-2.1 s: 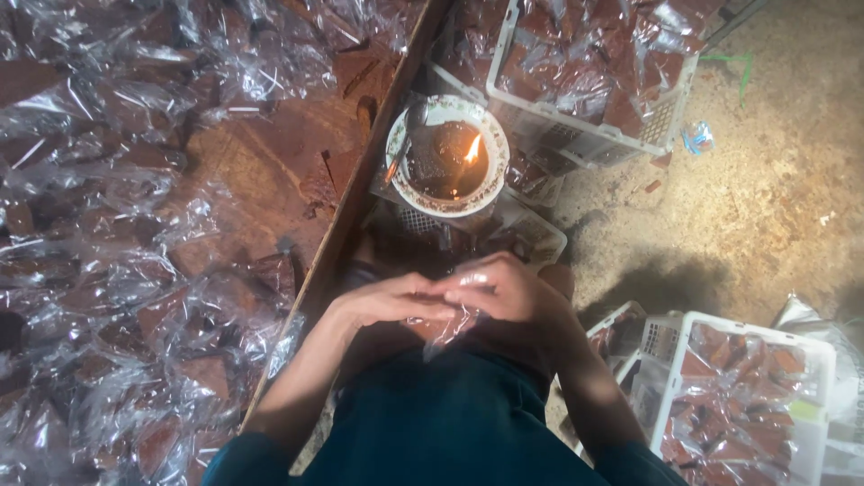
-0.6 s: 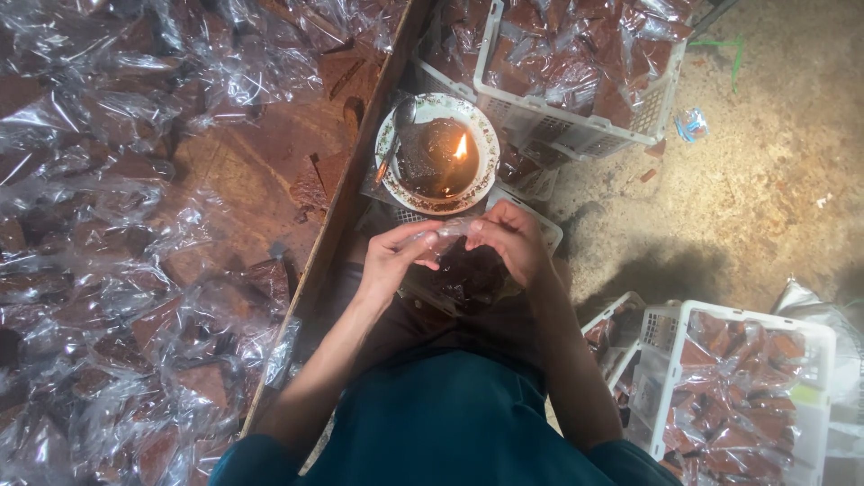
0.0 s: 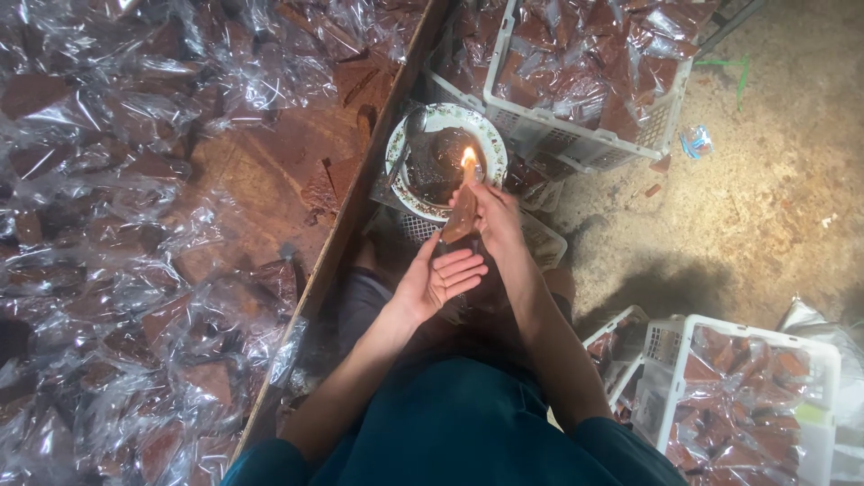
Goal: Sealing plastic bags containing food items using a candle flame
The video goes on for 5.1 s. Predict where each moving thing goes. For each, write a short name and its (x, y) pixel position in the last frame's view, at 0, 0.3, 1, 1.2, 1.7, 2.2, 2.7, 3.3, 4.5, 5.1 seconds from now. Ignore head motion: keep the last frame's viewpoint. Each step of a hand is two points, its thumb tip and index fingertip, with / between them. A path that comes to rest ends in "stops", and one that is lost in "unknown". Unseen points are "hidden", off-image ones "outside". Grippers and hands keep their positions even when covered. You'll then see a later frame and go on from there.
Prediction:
brown wedge in clear plastic bag: (460, 216) (440, 225) hidden hidden hidden hidden hidden hidden hidden hidden
brown wedge in clear plastic bag: (270, 283) (270, 283) (270, 283) (271, 277) (308, 221) (445, 237) (437, 262) (461, 277) (436, 243) (450, 223)
left hand: (438, 232)/(472, 254) (427, 228)/(435, 227) (259, 264)/(219, 230) (277, 275)/(254, 259) (301, 209)/(288, 209) (416, 242)/(403, 214) (417, 236)/(440, 270) (451, 270)/(463, 274) (431, 232)/(438, 231) (433, 230)/(447, 238)
right hand: (470, 179)/(464, 183) (451, 221)/(456, 218) (469, 269)/(465, 254) (460, 273)/(460, 263) (430, 282)/(430, 262) (474, 236)/(465, 231) (467, 245)/(470, 258) (457, 281)/(466, 213) (459, 240)/(452, 217) (460, 191)/(448, 200)

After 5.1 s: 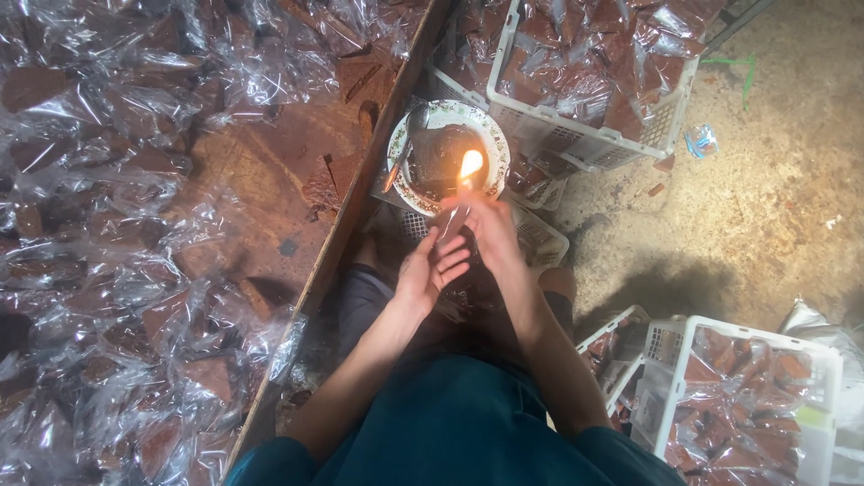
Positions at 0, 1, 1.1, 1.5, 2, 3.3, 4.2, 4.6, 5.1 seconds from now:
brown wedge in clear plastic bag: (254, 93) (247, 96) (249, 104) (407, 207) (443, 257) (421, 276) (440, 255) (421, 234) (439, 221)
left hand: (435, 230)/(449, 238) (286, 127)/(248, 102) (276, 112)/(237, 103) (417, 205)/(407, 190) (451, 244)/(451, 244) (449, 268)/(455, 268) (441, 241)/(450, 243) (409, 208)/(427, 217) (435, 228)/(451, 239)
right hand: (463, 190)/(450, 199) (484, 296)/(481, 288) (475, 298)/(472, 290) (449, 257)/(448, 216) (472, 236)/(472, 246) (469, 292)/(471, 309) (448, 214)/(444, 222) (419, 228)/(415, 244) (444, 200)/(445, 219)

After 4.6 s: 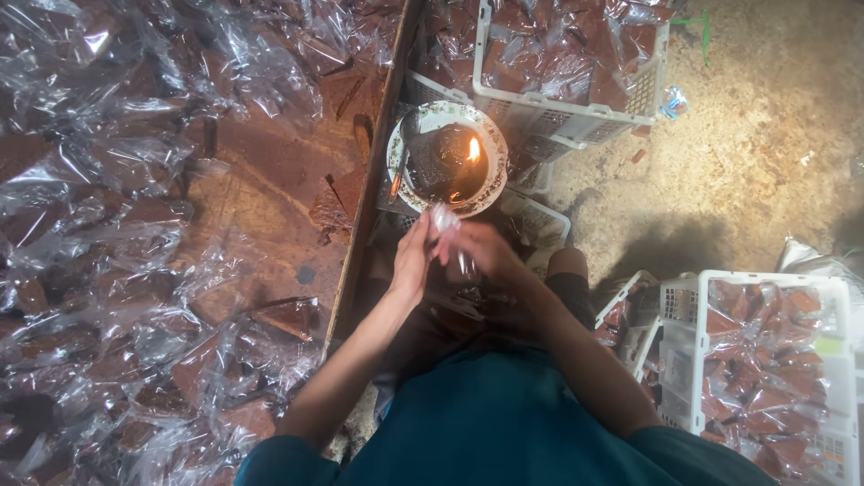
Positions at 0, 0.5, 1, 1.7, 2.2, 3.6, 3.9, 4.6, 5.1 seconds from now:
brown wedge in clear plastic bag: (447, 236) (463, 220) (495, 266) hidden hidden hidden hidden hidden hidden
brown wedge in clear plastic bag: hidden hidden hidden (316, 44) (285, 108) (452, 238) (453, 242) (437, 239) (500, 333)
left hand: (421, 213)/(440, 219) (450, 229)/(466, 237) (431, 212)/(437, 202) (343, 53)/(328, 63) (318, 119)/(305, 119) (439, 241)/(432, 246) (448, 246)/(439, 249) (478, 252)/(463, 236) (439, 239)/(498, 248)
right hand: (436, 231)/(434, 248) (457, 199)/(459, 217) (473, 255)/(474, 232) (502, 291)/(497, 283) (459, 302)/(453, 295) (527, 243)/(499, 231) (525, 244)/(503, 234) (482, 256)/(480, 243) (509, 295)/(498, 304)

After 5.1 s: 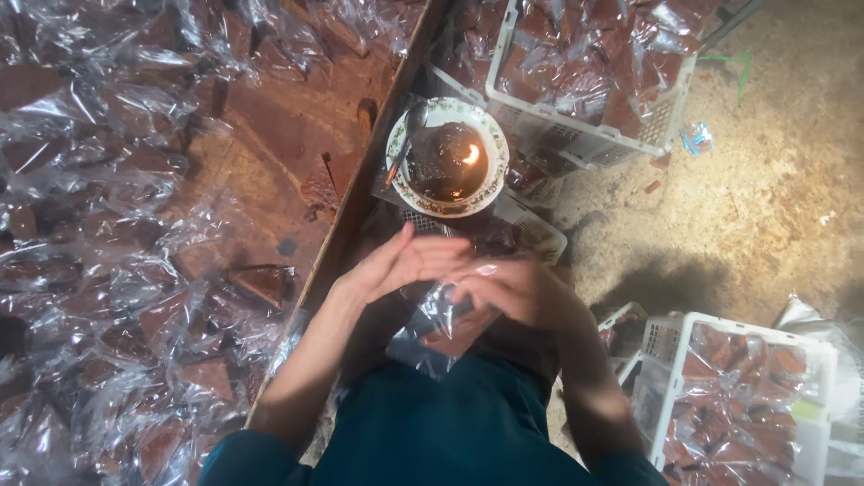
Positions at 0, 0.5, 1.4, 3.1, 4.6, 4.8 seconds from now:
brown wedge in clear plastic bag: (448, 321) (458, 271) (460, 235) hidden hidden hidden
brown wedge in clear plastic bag: hidden hidden hidden hidden (439, 284) (441, 312)
left hand: (406, 221)/(466, 240) (462, 276)/(466, 273) (447, 240)/(449, 237) (221, 187)/(167, 171) (450, 270)/(444, 262) (457, 295)/(451, 298)
right hand: (463, 286)/(453, 294) (492, 244)/(491, 201) (463, 213)/(456, 209) (475, 287)/(471, 281) (464, 262)/(465, 253) (451, 264)/(451, 270)

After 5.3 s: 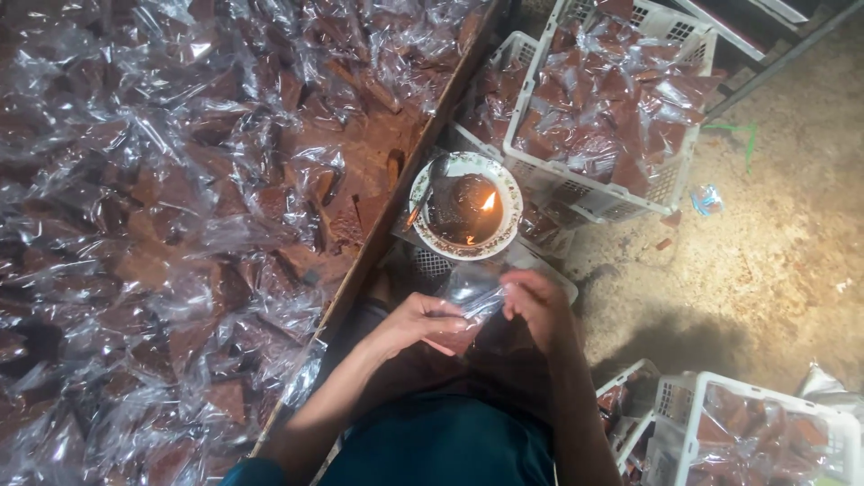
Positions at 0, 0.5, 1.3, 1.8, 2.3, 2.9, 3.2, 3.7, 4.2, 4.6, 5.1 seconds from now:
brown wedge in clear plastic bag: (460, 319) (453, 306) (463, 293) (472, 266) (477, 301) hidden hidden hidden hidden hidden hidden
brown wedge in clear plastic bag: (319, 175) (319, 175) (319, 175) (319, 175) (319, 175) (314, 162) (386, 221) (464, 299) (453, 288) (528, 395) (451, 351)
left hand: (467, 328)/(469, 322) (467, 302)/(464, 291) (459, 250)/(474, 259) (456, 272)/(471, 274) (474, 290)/(479, 285) (338, 184)/(316, 154) (405, 235)/(401, 201) (476, 320)/(464, 295) (464, 290)/(450, 279) (398, 260)/(450, 280) (424, 289)/(468, 306)
right hand: (501, 289)/(494, 281) (488, 289)/(485, 292) (460, 284)/(450, 284) (477, 247)/(469, 249) (498, 275)/(492, 249) (506, 331)/(505, 324) (471, 330)/(484, 301) (481, 279)/(475, 286) (484, 272)/(480, 275) (493, 319)/(488, 314) (459, 349)/(457, 354)

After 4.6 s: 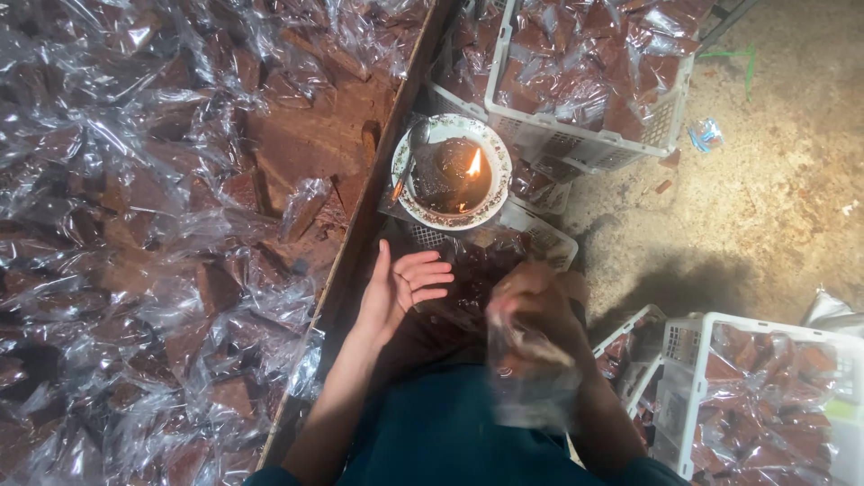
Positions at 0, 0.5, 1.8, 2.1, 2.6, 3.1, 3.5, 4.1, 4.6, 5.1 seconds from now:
brown wedge in clear plastic bag: (529, 364) (449, 329) (449, 303) (446, 275) (458, 238) (459, 260) hidden hidden hidden hidden
brown wedge in clear plastic bag: (306, 209) (306, 209) (306, 209) (306, 209) (306, 209) (306, 209) (303, 209) (446, 278) (438, 277) (457, 285)
left hand: (384, 242)/(440, 256) (413, 269)/(462, 281) (461, 307)/(461, 301) (457, 265)/(452, 250) (440, 240)/(467, 252) (450, 247)/(458, 251) (322, 221)/(284, 192) (446, 272)/(428, 258) (442, 272)/(437, 270) (463, 276)/(451, 274)
right hand: (486, 293)/(482, 288) (456, 326)/(454, 331) (478, 287)/(469, 282) (475, 255)/(472, 254) (462, 199)/(453, 201) (455, 253)/(456, 217) (462, 284)/(459, 263) (456, 257)/(459, 259) (459, 282)/(464, 281) (487, 269)/(486, 270)

